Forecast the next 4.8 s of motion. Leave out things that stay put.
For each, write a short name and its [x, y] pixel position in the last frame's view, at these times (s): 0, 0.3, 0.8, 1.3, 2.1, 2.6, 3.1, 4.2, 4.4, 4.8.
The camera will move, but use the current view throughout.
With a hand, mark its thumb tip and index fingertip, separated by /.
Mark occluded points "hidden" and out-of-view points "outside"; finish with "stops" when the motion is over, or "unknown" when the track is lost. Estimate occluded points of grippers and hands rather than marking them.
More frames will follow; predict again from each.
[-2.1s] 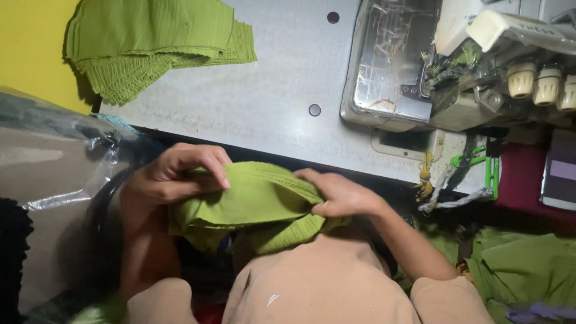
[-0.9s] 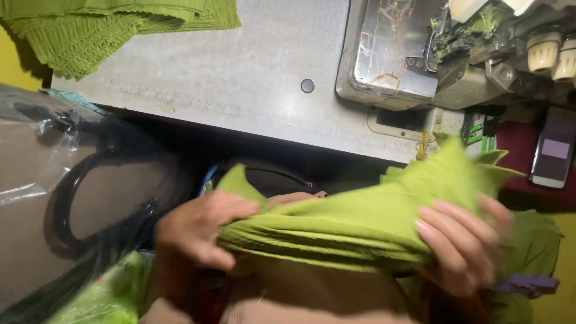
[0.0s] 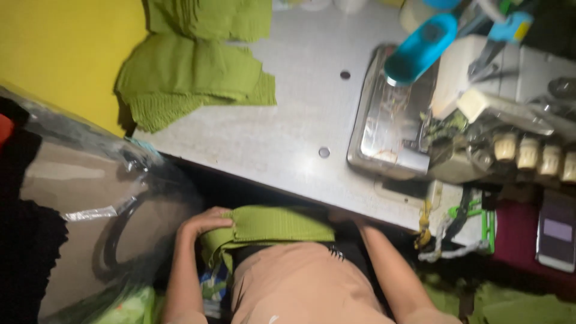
tapered green fabric piece: [189, 65] [189, 65] [199, 75] [201, 76] [201, 80] [225, 107] [274, 154] [229, 143] stops
pleated green fabric piece: hidden hidden hidden hidden hidden hidden [184, 74] [184, 74] [184, 74] [204, 67]
left hand: [241, 228]/[240, 221] [237, 224]/[228, 204] [217, 95]/[215, 86] [215, 97]/[213, 89] [200, 67]/[196, 70] [276, 123]/[282, 125] [262, 160]/[268, 140] [230, 145]/[216, 125] [219, 129]/[222, 110] [218, 73]/[216, 68]
right hand: [320, 217]/[317, 207] [328, 225]/[326, 208] [363, 243]/[369, 243] [321, 253]/[316, 229] [327, 246]/[320, 225] [327, 223]/[319, 206] [297, 196]/[301, 170] [263, 177]/[263, 157] [267, 178]/[267, 153] [289, 158]/[305, 121]

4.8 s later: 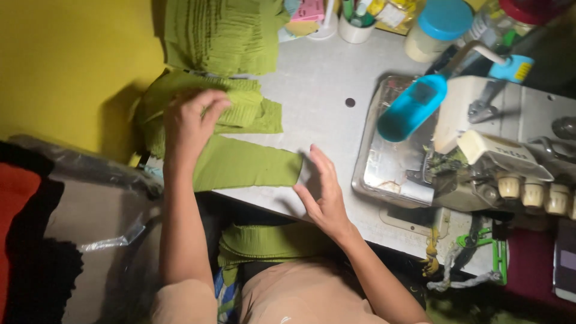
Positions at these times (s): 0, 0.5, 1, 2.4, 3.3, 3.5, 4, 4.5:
pleated green fabric piece: [216, 99] [367, 199] [421, 179] [429, 165] [429, 165] [429, 165] [429, 165] [448, 192]
long green fabric strip: hidden hidden hidden [336, 258] [366, 155] [364, 153] [355, 152] [361, 148]
left hand: [229, 106]/[227, 100] [361, 189]/[375, 159] [410, 208]/[424, 185] [312, 240]/[305, 240] [430, 186]/[413, 184] [427, 185]/[418, 179] [432, 184]/[424, 180] [424, 187]/[411, 182]
right hand: [295, 185]/[311, 150] [415, 214]/[432, 195] [448, 210]/[475, 199] [366, 287]/[375, 283] [454, 220]/[420, 220] [450, 218]/[412, 220] [425, 216]/[411, 221] [402, 215]/[406, 222]

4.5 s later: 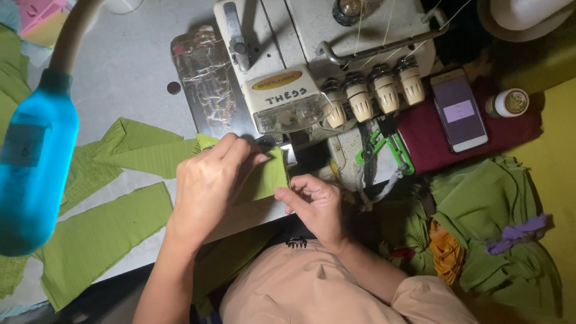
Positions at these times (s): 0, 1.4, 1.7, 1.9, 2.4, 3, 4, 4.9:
pleated green fabric piece: [256, 176] [247, 157] [228, 144] [214, 134] [224, 114] stops
pleated green fabric piece: hidden hidden hidden hidden outside outside [221, 176] [255, 162]
left hand: [263, 159]/[249, 160] [261, 144]/[254, 149] [261, 183]/[264, 170] [247, 170]/[260, 148] [65, 210]/[69, 201] [17, 215]/[17, 204] [243, 198]/[235, 178] [231, 261]/[227, 254]
right hand: [273, 191]/[282, 194] [291, 170]/[296, 178] [291, 156]/[298, 171] [289, 143]/[299, 167] [259, 223]/[280, 244] [247, 240]/[270, 255] [266, 231]/[286, 243] [256, 250]/[258, 246]

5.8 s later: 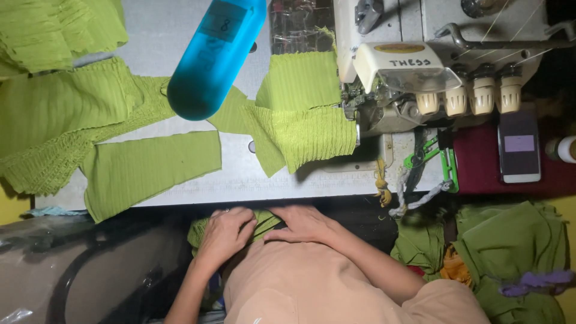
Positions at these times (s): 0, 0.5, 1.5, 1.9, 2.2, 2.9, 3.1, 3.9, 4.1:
pleated green fabric piece: [301, 81] [301, 81] [301, 81] [301, 81] [301, 81] [301, 81] [301, 81] [250, 19] hidden
long green fabric strip: [243, 112] [243, 112] [243, 112] [243, 112] [243, 112] [243, 112] [243, 112] [241, 18] [235, 1]
pleated green fabric piece: [306, 135] [306, 135] [306, 135] [306, 135] [312, 157] [302, 128] [301, 110] [309, 70] [310, 58]
long green fabric strip: hidden [280, 224] [228, 142] [225, 145] [225, 146] [228, 136] [225, 140] [238, 145] [314, 27]
left hand: [253, 223]/[250, 224] [241, 212]/[235, 216] [342, 116]/[333, 114] [340, 114]/[331, 115] [332, 130]/[323, 129] [348, 132]/[345, 129] [341, 126]/[340, 124] [258, 22]/outside outside
right hand: [265, 236]/[276, 220] [333, 226]/[317, 218] [372, 153]/[341, 165] [345, 152]/[336, 158] [339, 168]/[333, 180] [355, 148]/[350, 165] [354, 125]/[350, 155] [327, 168]/[325, 190] [324, 174]/[325, 195]

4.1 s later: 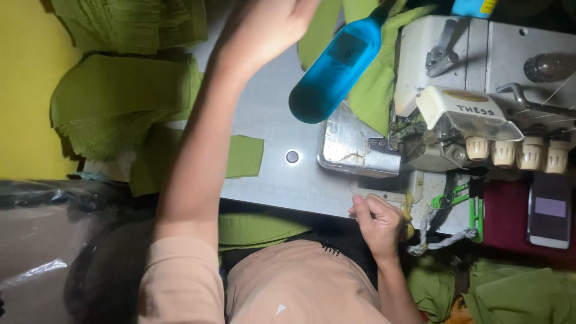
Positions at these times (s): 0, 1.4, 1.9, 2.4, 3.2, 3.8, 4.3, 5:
long green fabric strip: [320, 31] [321, 14] stops
long green fabric strip: [373, 63] [350, 55] stops
pleated green fabric piece: hidden [358, 172] [353, 153] [343, 149] [343, 149] [343, 149] [348, 155] [354, 163]
long green fabric strip: hidden hidden hidden hidden [304, 197] [367, 140] [356, 133] [331, 127]
left hand: outside/[288, 3] [382, 152]/[367, 140] [378, 124]/[364, 118] [281, 237]/[274, 224] [242, 199]/[238, 178] [408, 151]/[398, 151] [388, 147]/[381, 145] [382, 146]/[379, 144]
right hand: [357, 196]/[353, 217] [380, 184]/[397, 171] [395, 165]/[418, 156] [323, 246]/[323, 245] [415, 227]/[394, 207] [415, 183]/[427, 177] [417, 186]/[372, 186] [387, 186]/[372, 199]

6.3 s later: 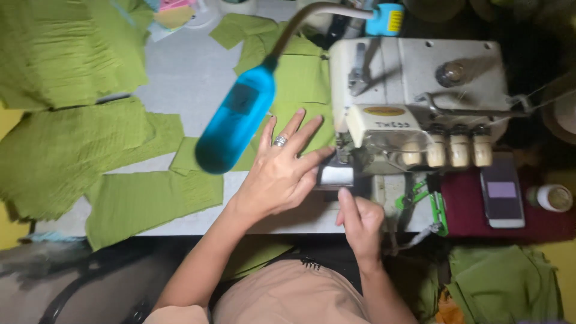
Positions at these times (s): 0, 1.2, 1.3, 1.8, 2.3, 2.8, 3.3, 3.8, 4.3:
pleated green fabric piece: [76, 135] outside [17, 107] [336, 187] [304, 177] [323, 189] [303, 178] stops
left hand: [315, 167]/[331, 151] outside outside [331, 203]/[333, 180] [271, 165]/[309, 163] [329, 202]/[338, 179] [293, 260]/[291, 256] [248, 261]/[240, 260] [203, 213]/[187, 206]
right hand: [343, 191]/[338, 224] [303, 223]/[305, 242] [309, 218]/[305, 235] [361, 208]/[331, 186] [356, 190]/[322, 197] [323, 205]/[308, 211] [306, 251]/[306, 260] [255, 276]/[251, 251] [350, 258]/[351, 239]

